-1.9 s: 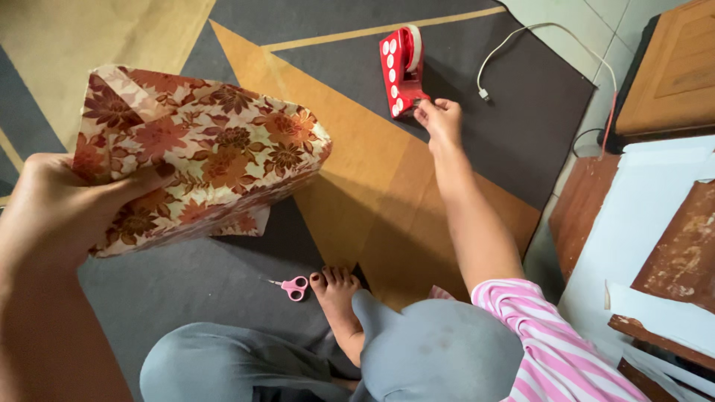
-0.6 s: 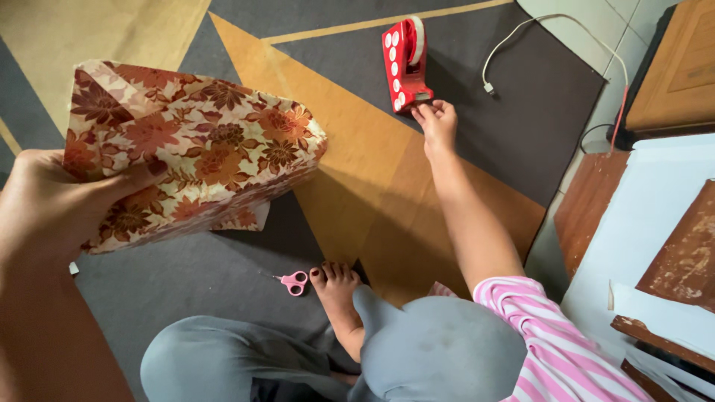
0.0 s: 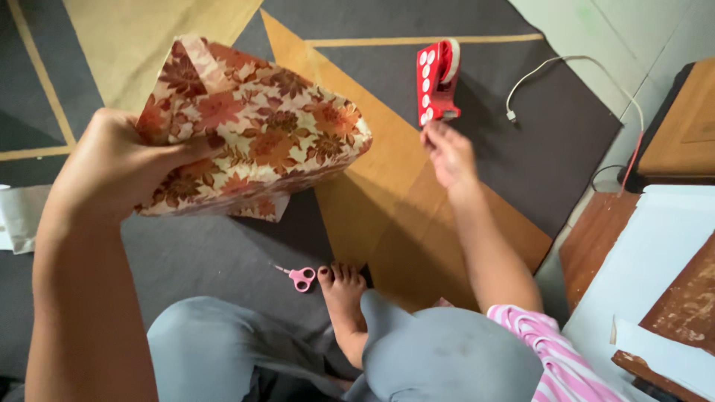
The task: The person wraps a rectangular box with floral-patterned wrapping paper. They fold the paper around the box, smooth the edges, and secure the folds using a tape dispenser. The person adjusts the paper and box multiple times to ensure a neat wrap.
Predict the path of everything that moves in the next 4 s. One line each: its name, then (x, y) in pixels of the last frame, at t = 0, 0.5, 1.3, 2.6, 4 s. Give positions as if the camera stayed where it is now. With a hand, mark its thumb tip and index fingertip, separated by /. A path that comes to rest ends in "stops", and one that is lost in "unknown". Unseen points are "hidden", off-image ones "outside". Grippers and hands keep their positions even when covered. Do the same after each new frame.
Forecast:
left hand: (209, 148)/(200, 141) (214, 154)/(208, 145) (216, 160)/(212, 142) (211, 156)/(209, 147) (219, 193)/(222, 178)
right hand: (430, 130)/(430, 126) (383, 123)/(380, 115) (354, 123)/(362, 80) (351, 171)/(333, 112) (458, 107)/(456, 104)

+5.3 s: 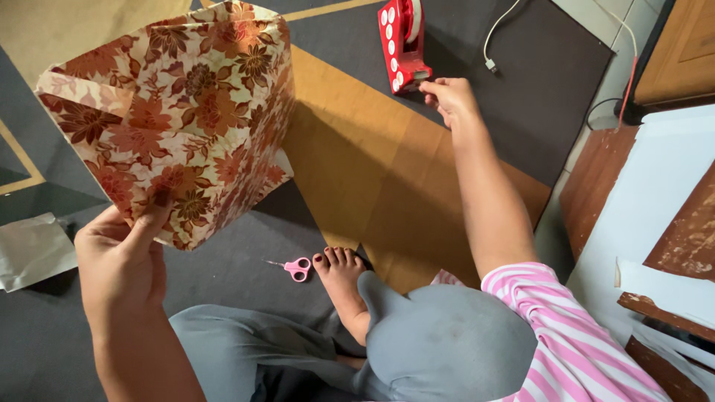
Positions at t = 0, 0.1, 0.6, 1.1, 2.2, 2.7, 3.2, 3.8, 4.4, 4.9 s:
box wrapped in floral paper: (179, 123) (177, 125) (203, 117) (189, 130) (157, 158) (163, 157) (154, 160) (162, 139) (178, 159) (198, 167)
left hand: (157, 204)/(163, 193) (156, 205)/(162, 193) (175, 205)/(178, 196) (156, 212)/(162, 175) (152, 222)/(154, 191) (158, 226)/(160, 187) (160, 238)/(151, 188) (149, 238)/(126, 200) (154, 217)/(152, 204) (153, 201)/(160, 203)
right hand: (422, 86)/(427, 86) (421, 85)/(431, 87) (423, 89)/(434, 85) (302, 227)/(267, 203) (218, 244)/(175, 229) (208, 240)/(177, 229) (211, 249)/(192, 239) (250, 216)/(216, 187) (188, 146)/(128, 50) (210, 103)/(194, 97)

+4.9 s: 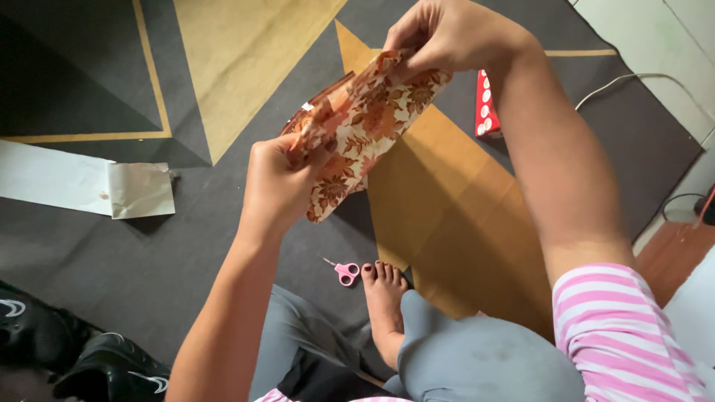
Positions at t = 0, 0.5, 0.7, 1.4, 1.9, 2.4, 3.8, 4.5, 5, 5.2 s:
box wrapped in floral paper: (369, 128) (374, 135) (373, 134) (391, 156) (366, 126) (354, 115) (362, 106) (364, 113) stops
left hand: (331, 144)/(329, 150) (335, 151)/(337, 142) (330, 152)/(336, 139) (365, 203)/(352, 145) (334, 164)/(344, 117) (342, 153)/(356, 118) (381, 112)/(378, 56) (355, 135)/(351, 61) (355, 132)/(346, 66) (351, 133)/(346, 64)
right hand: (396, 81)/(384, 74) (403, 78)/(384, 71) (398, 78)/(381, 71) (430, 150)/(397, 117) (405, 123)/(376, 99) (396, 97)/(363, 103) (371, 128)/(367, 125) (364, 127)/(369, 125) (426, 113)/(429, 113) (510, 120)/(513, 115)

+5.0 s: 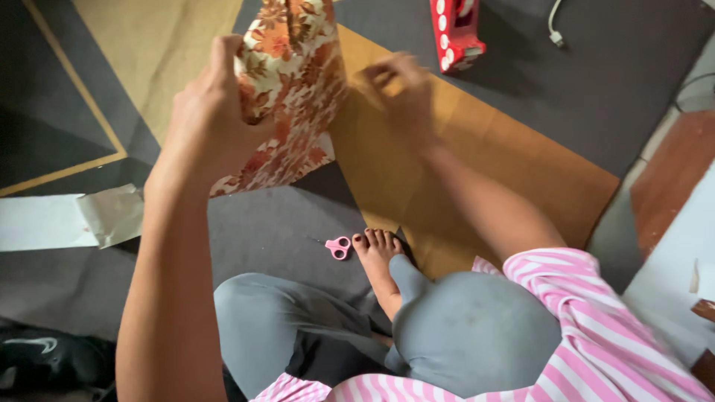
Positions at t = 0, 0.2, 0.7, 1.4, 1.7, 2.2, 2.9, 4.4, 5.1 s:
box wrapped in floral paper: (285, 100) (283, 98) (289, 89) (287, 93) (285, 93) (284, 94) (285, 96) (269, 111) (262, 120)
left hand: (279, 125)/(241, 52) (275, 128)/(238, 51) (279, 116)/(245, 38) (276, 117)/(240, 37) (272, 114)/(236, 34) (270, 114)/(233, 33) (271, 112)/(236, 30) (240, 97)/(204, 22) (263, 207)/(233, 197)
right hand: (367, 74)/(371, 72) (477, 48)/(479, 41) (475, 44)/(477, 41) (475, 54)/(477, 51) (476, 59)/(493, 54) (474, 65)/(491, 58) (474, 66)/(472, 61) (397, 118)/(392, 101) (294, 203)/(273, 197)

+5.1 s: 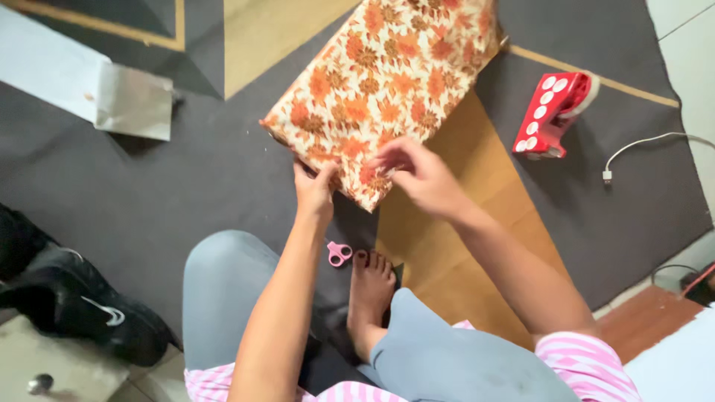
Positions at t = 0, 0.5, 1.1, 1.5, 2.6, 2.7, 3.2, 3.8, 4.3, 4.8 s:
box wrapped in floral paper: (382, 87) (364, 85) (362, 86) (359, 90) (361, 92) (358, 90) (365, 102) (387, 77) outside (528, 74)
left hand: (336, 162)/(306, 139) (323, 159)/(286, 146) (326, 162)/(317, 154) (325, 161)/(320, 149) (328, 171)/(327, 151) (326, 170)/(328, 147) (296, 167)/(293, 152) (381, 130)/(333, 79) (580, 102)/outside (497, 133)/(525, 33)
right hand: (395, 171)/(383, 156) (360, 155)/(350, 148) (349, 143)/(343, 135) (344, 142)/(344, 134) (380, 141)/(374, 144) (391, 148)/(386, 146) (386, 151)/(390, 152) (435, 130)/(394, 121) (405, 201)/(365, 167) (583, 135)/(593, 126)

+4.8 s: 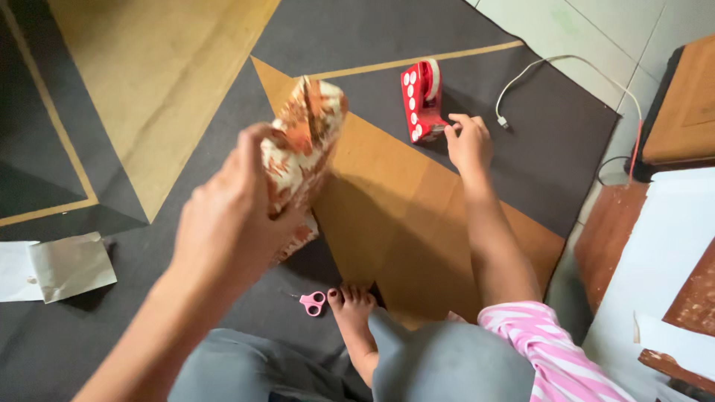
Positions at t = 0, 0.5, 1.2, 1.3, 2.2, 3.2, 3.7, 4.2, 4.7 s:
box wrapped in floral paper: (293, 162) (300, 189) (293, 186) (293, 186) (296, 192) (285, 202) (288, 203) (301, 202) (305, 198)
left hand: (298, 209)/(272, 140) (307, 222)/(314, 162) (308, 213)/(315, 158) (307, 213)/(315, 158) (312, 219)/(319, 161) (312, 223)/(321, 166) (311, 220)/(319, 171) (315, 211)/(325, 171) (317, 211)/(330, 172)
right hand: (448, 129)/(452, 118) (452, 127)/(452, 124) (445, 131)/(444, 129) (444, 132)/(445, 130) (441, 138)/(446, 135) (335, 139)/(333, 122) (346, 135)/(341, 117) (357, 134)/(362, 116) (418, 134)/(411, 131)

